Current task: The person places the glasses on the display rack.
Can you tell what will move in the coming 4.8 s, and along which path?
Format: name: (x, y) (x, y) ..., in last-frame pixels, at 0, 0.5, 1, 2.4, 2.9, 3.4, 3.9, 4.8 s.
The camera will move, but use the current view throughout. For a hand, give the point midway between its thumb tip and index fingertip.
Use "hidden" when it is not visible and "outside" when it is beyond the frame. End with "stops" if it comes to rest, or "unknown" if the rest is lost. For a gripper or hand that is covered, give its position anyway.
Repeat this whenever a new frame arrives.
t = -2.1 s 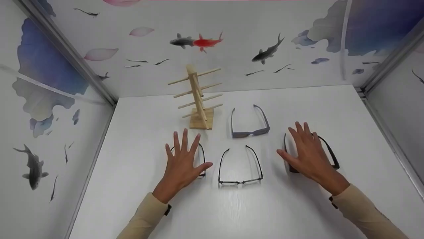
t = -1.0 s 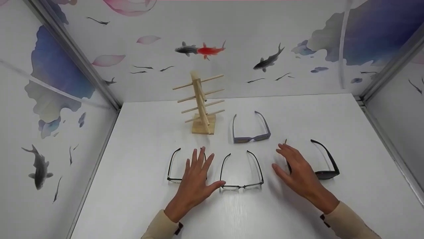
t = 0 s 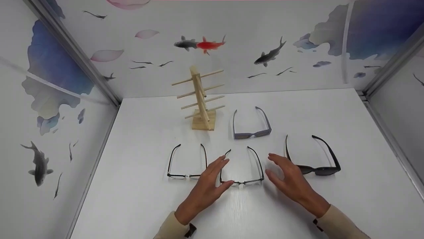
thin dark-framed eyeglasses: (242, 182) (242, 182) (242, 182) (243, 181) (247, 176) (244, 171) (237, 164) (228, 155)
left hand: (234, 171) (233, 170) (227, 170) (228, 169) (231, 164) (228, 161) (223, 158) (213, 149)
right hand: (270, 164) (267, 166) (265, 169) (265, 168) (269, 162) (266, 155) (261, 149) (249, 140)

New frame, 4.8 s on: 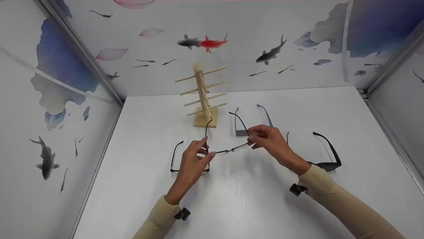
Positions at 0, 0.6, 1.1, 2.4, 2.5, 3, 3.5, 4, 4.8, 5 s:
thin dark-framed eyeglasses: (230, 150) (223, 146) (219, 141) (213, 132) (212, 132) (212, 127) (211, 124) stops
left hand: (215, 144) (210, 141) (206, 136) (200, 128) (200, 127) (200, 123) stops
right hand: (251, 135) (244, 132) (239, 128) (232, 120) (232, 119) (231, 115) (231, 113) stops

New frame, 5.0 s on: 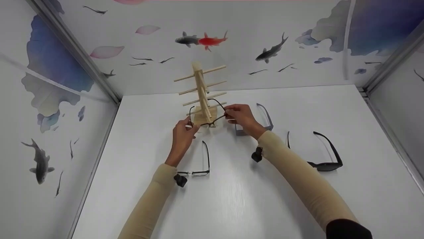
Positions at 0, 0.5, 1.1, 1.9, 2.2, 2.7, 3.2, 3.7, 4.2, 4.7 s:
left hand: (198, 121) (198, 121) (193, 126) (186, 136) (186, 140) (182, 146) (177, 152) (175, 160) stops
right hand: (228, 111) (228, 111) (236, 113) (238, 122) (237, 126) (230, 138) (225, 147) (221, 154) (216, 159) (212, 162)

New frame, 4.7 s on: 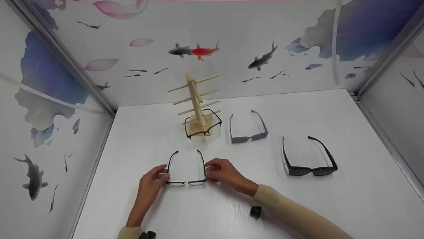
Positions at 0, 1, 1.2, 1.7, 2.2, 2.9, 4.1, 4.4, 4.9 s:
black half-rim eyeglasses: (186, 182) (184, 183) (181, 182) (176, 181) (176, 177) (183, 168) (203, 155) (206, 153) (209, 148)
left hand: (173, 170) (169, 174) (166, 175) (159, 174) (158, 170) (164, 163) (185, 151) (187, 149) (190, 145)
right hand: (208, 171) (204, 170) (202, 169) (196, 168) (196, 161) (205, 152) (224, 138) (227, 137) (230, 134)

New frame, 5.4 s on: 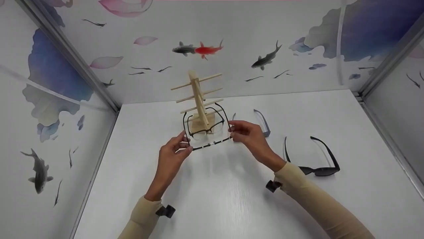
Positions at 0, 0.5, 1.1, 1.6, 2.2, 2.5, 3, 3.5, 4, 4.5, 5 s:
black half-rim eyeglasses: (211, 143) (212, 141) (210, 137) (209, 132) (208, 129) (208, 127) (206, 123) stops
left hand: (193, 139) (193, 137) (192, 135) (191, 130) (191, 126) (191, 125) (190, 121) stops
right hand: (232, 130) (232, 127) (229, 122) (229, 118) (228, 114) (227, 112) (226, 110) stops

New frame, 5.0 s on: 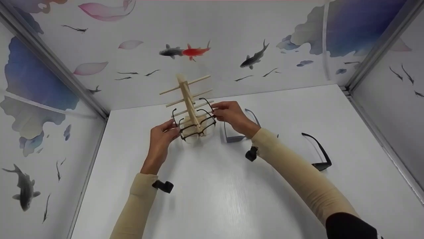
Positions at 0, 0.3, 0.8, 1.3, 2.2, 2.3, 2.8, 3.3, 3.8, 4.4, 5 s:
left hand: (181, 124) (181, 124) (176, 127) (175, 137) (192, 154) (194, 156) (205, 159) (221, 160) (234, 161) (246, 162) (259, 163)
right hand: (216, 110) (216, 110) (223, 111) (237, 115) (257, 124) (260, 125) (276, 133) (283, 139) (293, 144) (313, 142) (327, 144)

